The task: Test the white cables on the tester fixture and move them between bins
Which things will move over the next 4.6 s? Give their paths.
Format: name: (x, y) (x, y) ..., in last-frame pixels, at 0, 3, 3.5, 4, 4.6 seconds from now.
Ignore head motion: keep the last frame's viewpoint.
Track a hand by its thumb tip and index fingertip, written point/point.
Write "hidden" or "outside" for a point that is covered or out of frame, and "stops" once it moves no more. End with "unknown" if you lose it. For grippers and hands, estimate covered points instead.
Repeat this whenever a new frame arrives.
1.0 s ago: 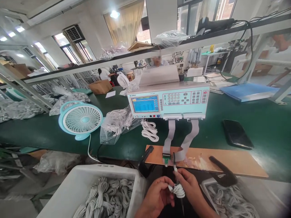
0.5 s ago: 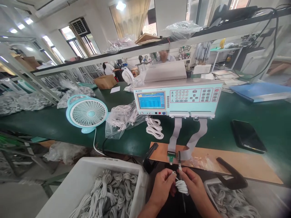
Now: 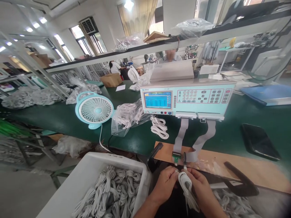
coiled white cable: hidden hidden hidden (199, 211) (209, 204)
coiled white cable: hidden hidden hidden outside (188, 207)

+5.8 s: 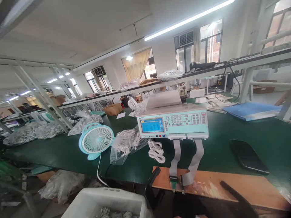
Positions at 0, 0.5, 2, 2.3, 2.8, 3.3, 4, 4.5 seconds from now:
coiled white cable: hidden outside (182, 214) (182, 216) (182, 215) (182, 214) outside (181, 214)

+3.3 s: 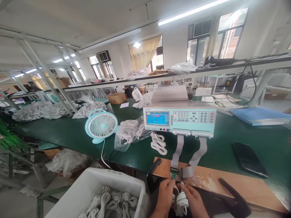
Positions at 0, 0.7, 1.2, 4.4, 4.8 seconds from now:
coiled white cable: hidden hidden hidden outside (187, 214)
left hand: (177, 177)/(174, 189) (176, 178)/(179, 188) (176, 178)/(178, 188) (188, 217)/(183, 217) (181, 199)/(183, 202)
right hand: (180, 184)/(178, 188) (183, 195)/(182, 203) (183, 187)/(186, 197) outside (183, 189)/(184, 198)

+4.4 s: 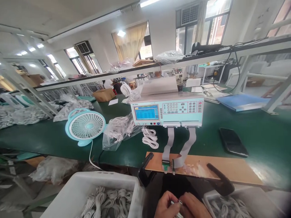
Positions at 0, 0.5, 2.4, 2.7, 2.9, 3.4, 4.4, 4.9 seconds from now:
coiled white cable: (178, 213) (179, 199) (178, 186) (178, 186) (178, 186) (172, 190) hidden hidden
coiled white cable: hidden hidden hidden hidden hidden hidden outside (180, 214)
left hand: (179, 204)/(175, 204) (171, 188)/(174, 191) outside outside outside unknown
right hand: (180, 205)/(179, 209) (174, 179)/(175, 187) unknown

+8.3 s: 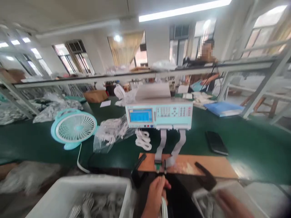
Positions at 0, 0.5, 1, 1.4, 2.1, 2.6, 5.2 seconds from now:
coiled white cable: (163, 209) outside (168, 211) (168, 204) (168, 192) (168, 189) (161, 188)
left hand: (165, 174)/(168, 185) (165, 172)/(167, 180) (175, 181)/(176, 192) unknown
right hand: (213, 199)/(216, 201) outside/(171, 217) unknown

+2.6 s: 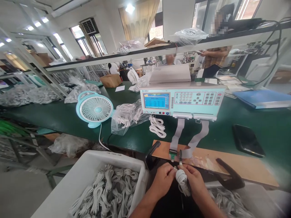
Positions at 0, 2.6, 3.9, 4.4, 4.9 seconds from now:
coiled white cable: (182, 181) (175, 179) hidden hidden hidden
coiled white cable: hidden (101, 194) (197, 198) (192, 202) (186, 206)
coiled white cable: hidden outside hidden hidden (171, 195)
left hand: (176, 169)/(176, 177) (103, 206)/(103, 197) unknown
right hand: (180, 166)/(179, 170) (176, 167)/(176, 167) (201, 197)/(199, 190) unknown

